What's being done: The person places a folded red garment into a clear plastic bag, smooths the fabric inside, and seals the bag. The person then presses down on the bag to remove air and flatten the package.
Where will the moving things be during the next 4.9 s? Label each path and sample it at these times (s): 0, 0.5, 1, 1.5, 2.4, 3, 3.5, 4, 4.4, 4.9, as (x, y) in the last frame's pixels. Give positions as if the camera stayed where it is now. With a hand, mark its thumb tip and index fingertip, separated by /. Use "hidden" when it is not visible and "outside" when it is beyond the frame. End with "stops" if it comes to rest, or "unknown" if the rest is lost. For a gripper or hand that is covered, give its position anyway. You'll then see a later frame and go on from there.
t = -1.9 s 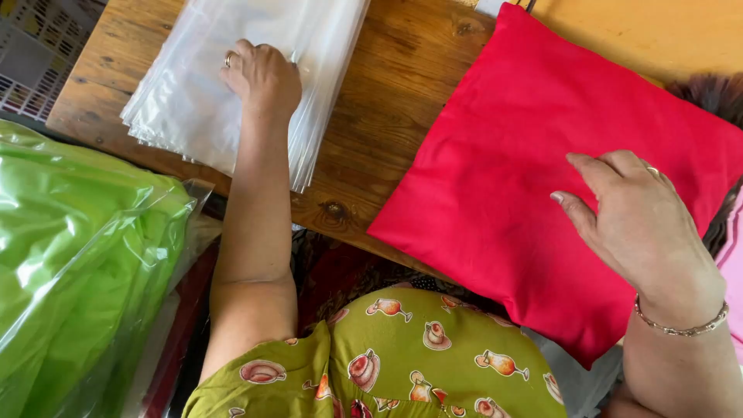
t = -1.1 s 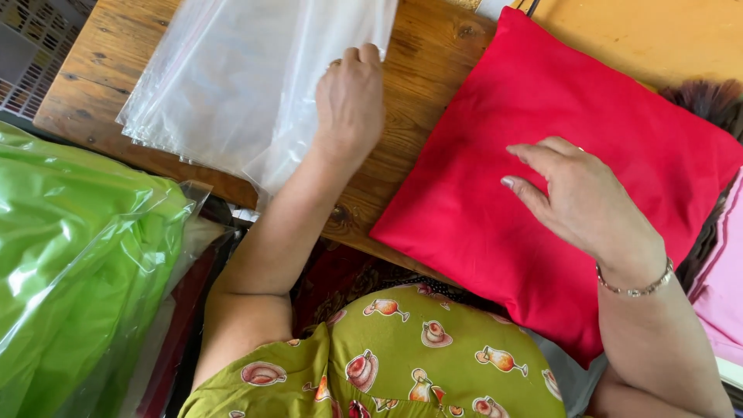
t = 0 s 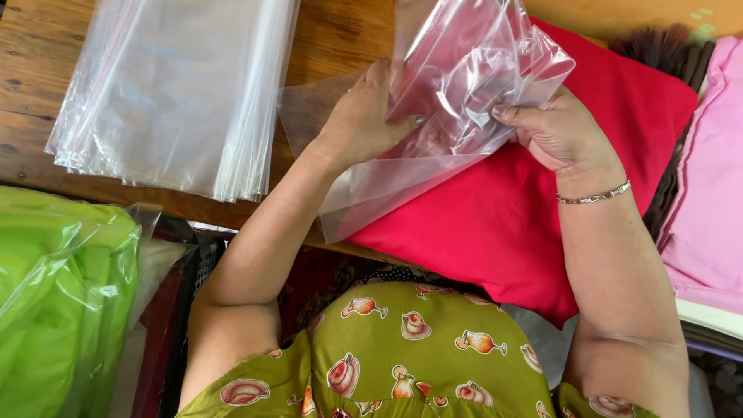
red fabric cushion: (528, 163) (528, 163) (528, 163) (528, 163) (528, 163) (528, 163) (528, 163) (534, 162) (518, 194) (642, 187)
clear plastic zip bag: (424, 110) (401, 87) (392, 83) (395, 90) (406, 101) (380, 88) (368, 85) (365, 108) (353, 109) (379, 108)
left hand: (424, 120)/(398, 70) (365, 66)/(373, 56) (440, 100)/(425, 111) (482, 138)/(464, 130) (443, 20)/(399, 4) (436, 138)/(436, 83) (405, 42)/(361, 29) (441, 169)/(405, 81) (443, 146)/(412, 72) (413, 54)/(413, 49)
right hand: (494, 111)/(490, 85) (475, 84)/(477, 76) (494, 67)/(480, 115) (483, 98)/(507, 119) (467, 124)/(486, 123) (447, 134)/(453, 121) (554, 62)/(580, 36) (535, 85)/(584, 69) (455, 268)/(510, 213) (690, 208)/(733, 145)

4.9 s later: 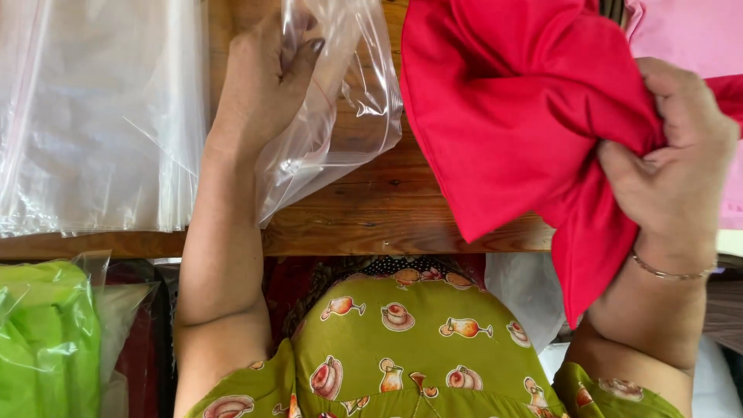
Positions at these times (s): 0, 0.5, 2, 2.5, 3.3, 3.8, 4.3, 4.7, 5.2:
red fabric cushion: (569, 128) (566, 191) (509, 174) (507, 164) (492, 158) (484, 140) (480, 149) (475, 120) (475, 128)
clear plastic zip bag: (296, 104) (335, 106) (291, 116) (317, 114) (303, 106) (316, 101) (301, 100) (315, 92) (316, 80)
left hand: (315, 43)/(312, 38) (372, 99)/(375, 113) (388, 93)/(374, 91) (397, 139)/(413, 137) (327, 157)/(349, 134) (399, 143)/(395, 141) (418, 106)/(387, 38) (471, 136)/(441, 59) (431, 103)/(425, 48)
right hand: (613, 139)/(635, 68) (594, 182)/(529, 156) (520, 138)/(479, 105) (502, 127)/(440, 77) (521, 111)/(455, 69) (492, 119)/(478, 69) (455, 139)/(489, 75) (468, 72)/(503, 62) (444, 208)/(504, 58)

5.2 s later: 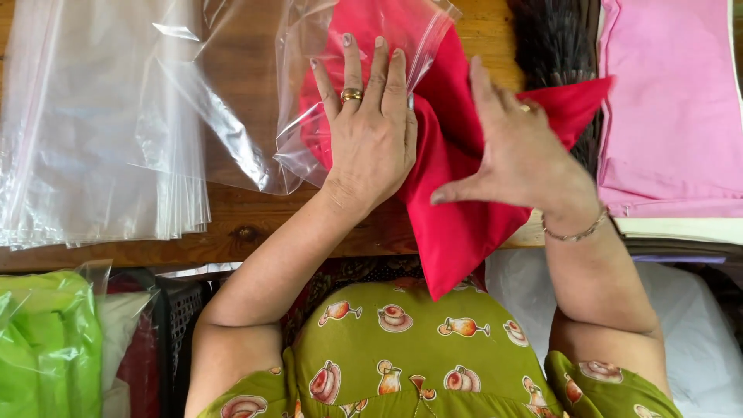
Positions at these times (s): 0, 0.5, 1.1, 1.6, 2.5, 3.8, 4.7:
red fabric cushion: (441, 122) (414, 101) (416, 97) (443, 94) (417, 110) (425, 132) (397, 104)
clear plastic zip bag: (296, 87) (321, 90) (340, 80) (341, 85) (307, 78) (298, 105) (335, 82)
left hand: (408, 104)/(397, 52) (465, 137)/(459, 85) (533, 182)/(536, 94) (471, 145)/(469, 94) (436, 139)/(428, 60) (451, 59)/(445, 48) (471, 140)/(458, 97)
right hand: (425, 205)/(475, 57) (461, 113)/(481, 118) (487, 93)/(502, 89) (493, 70)/(514, 61) (407, 248)/(449, 131) (495, 192)/(475, 188) (509, 149)/(502, 129)

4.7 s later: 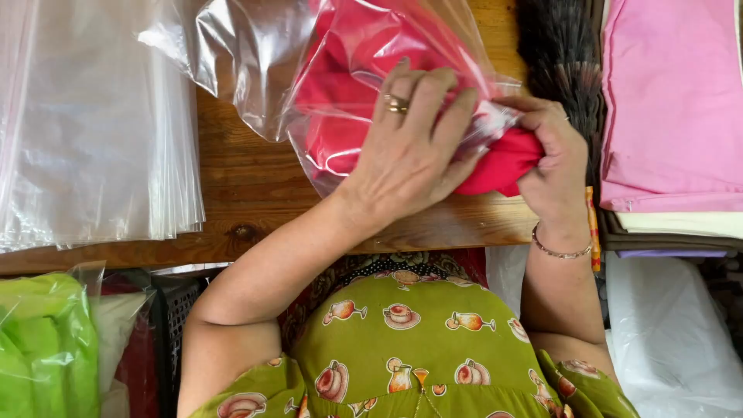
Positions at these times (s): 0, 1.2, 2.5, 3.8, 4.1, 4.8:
red fabric cushion: (401, 99) (394, 95) (378, 98) (433, 139) (454, 140) (411, 131)
clear plastic zip bag: (337, 75) (359, 95) (384, 115) (410, 139) (426, 140) (394, 136)
left hand: (478, 136)/(467, 92) (458, 235)/(437, 216) (492, 135)/(464, 55) (463, 157)/(445, 72) (469, 151)/(449, 65) (475, 168)/(455, 82)
right hand: (515, 145)/(509, 125) (500, 117)/(526, 92) (508, 193)/(509, 113) (570, 118)/(573, 108) (541, 121)/(554, 92) (581, 125)/(518, 98)

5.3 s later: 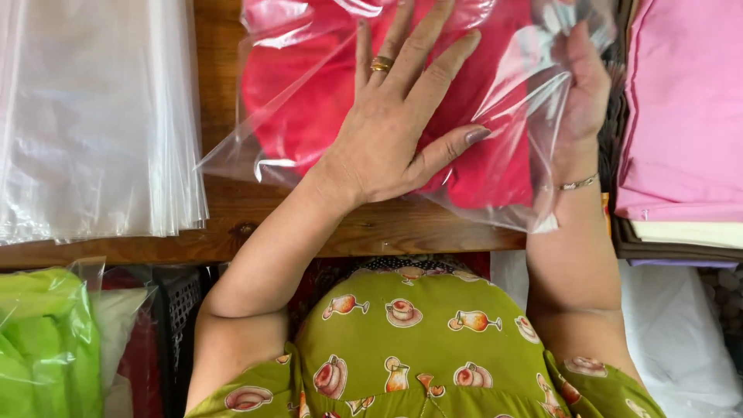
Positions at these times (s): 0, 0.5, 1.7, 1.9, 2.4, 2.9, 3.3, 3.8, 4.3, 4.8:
red fabric cushion: (395, 87) (398, 80) (397, 87) (394, 83) (369, 91) (356, 94) (372, 104) (383, 98) (352, 90) (348, 87)
clear plastic zip bag: (406, 93) (398, 86) (414, 92) (400, 89) (374, 97) (361, 100) (375, 108) (383, 102) (356, 93) (354, 91)
left hand: (481, 124)/(470, 36) (481, 138)/(448, 48) (468, 141)/(440, 61) (413, 105)/(383, 55) (429, 138)/(411, 63) (452, 102)/(424, 29) (460, 119)/(444, 37) (462, 133)/(455, 66) (417, 125)/(393, 62) (367, 124)/(341, 67)
right hand: (573, 25)/(553, 3) (547, 127)/(496, 111) (475, 136)/(467, 107) (526, 113)/(530, 100) (524, 122)/(518, 101) (529, 83)/(519, 83) (610, 66)/(587, 73) (557, 88)/(568, 58) (419, 72)/(444, 17) (466, 145)/(489, 99)

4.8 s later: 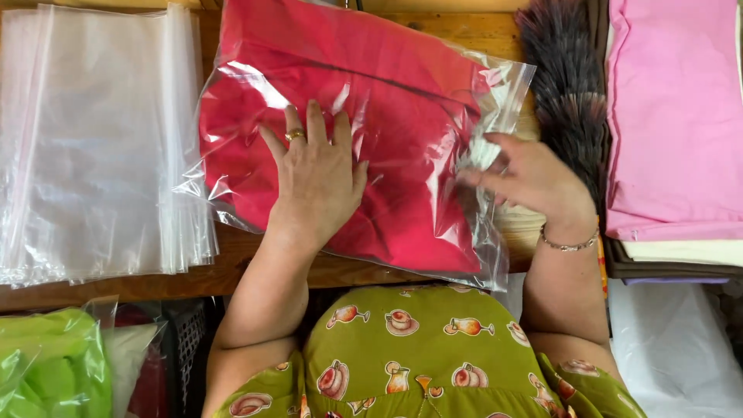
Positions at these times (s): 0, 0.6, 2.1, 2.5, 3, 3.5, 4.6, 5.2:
red fabric cushion: (348, 134) (385, 119) (429, 154) (428, 166) (406, 185) (405, 170) (414, 170) (414, 175)
clear plastic zip bag: (354, 137) (396, 119) (430, 149) (428, 160) (407, 177) (405, 164) (414, 165) (414, 170)
left hand: (367, 166)/(341, 116) (382, 216)/(359, 174) (440, 197)/(423, 136) (400, 104)/(394, 81) (371, 130)/(338, 99) (412, 98)/(400, 53) (417, 94)/(403, 53) (370, 154)/(323, 117)
right hand: (460, 183)/(479, 137) (542, 65)/(535, 54) (446, 224)/(467, 174) (506, 137)/(521, 89) (436, 141)/(461, 93) (416, 98)/(426, 56) (406, 260)/(404, 203) (491, 207)/(544, 152)

